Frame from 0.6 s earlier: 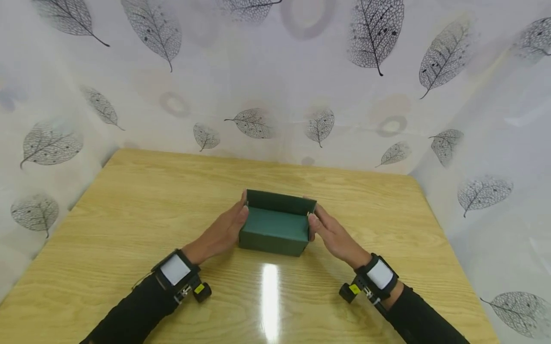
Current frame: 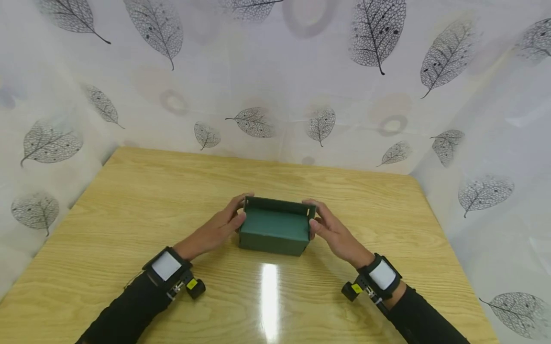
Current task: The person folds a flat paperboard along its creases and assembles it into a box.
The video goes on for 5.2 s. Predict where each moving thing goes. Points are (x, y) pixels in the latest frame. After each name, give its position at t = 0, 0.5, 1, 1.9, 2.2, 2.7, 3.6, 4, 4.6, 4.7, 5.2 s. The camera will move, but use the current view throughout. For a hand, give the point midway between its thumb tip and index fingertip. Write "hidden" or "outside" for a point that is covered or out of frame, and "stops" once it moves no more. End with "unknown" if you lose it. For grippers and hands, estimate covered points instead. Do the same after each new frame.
green paperboard box: (275, 226) (276, 229) (275, 231) (276, 232) (277, 231) (276, 214) (276, 206) (276, 205) (277, 205) (277, 206) hidden
left hand: (249, 204) (251, 216) (252, 218) (252, 226) (254, 226) (257, 222) (258, 211) stops
right hand: (306, 211) (305, 220) (303, 224) (302, 226) (301, 229) (295, 225) (296, 216) stops

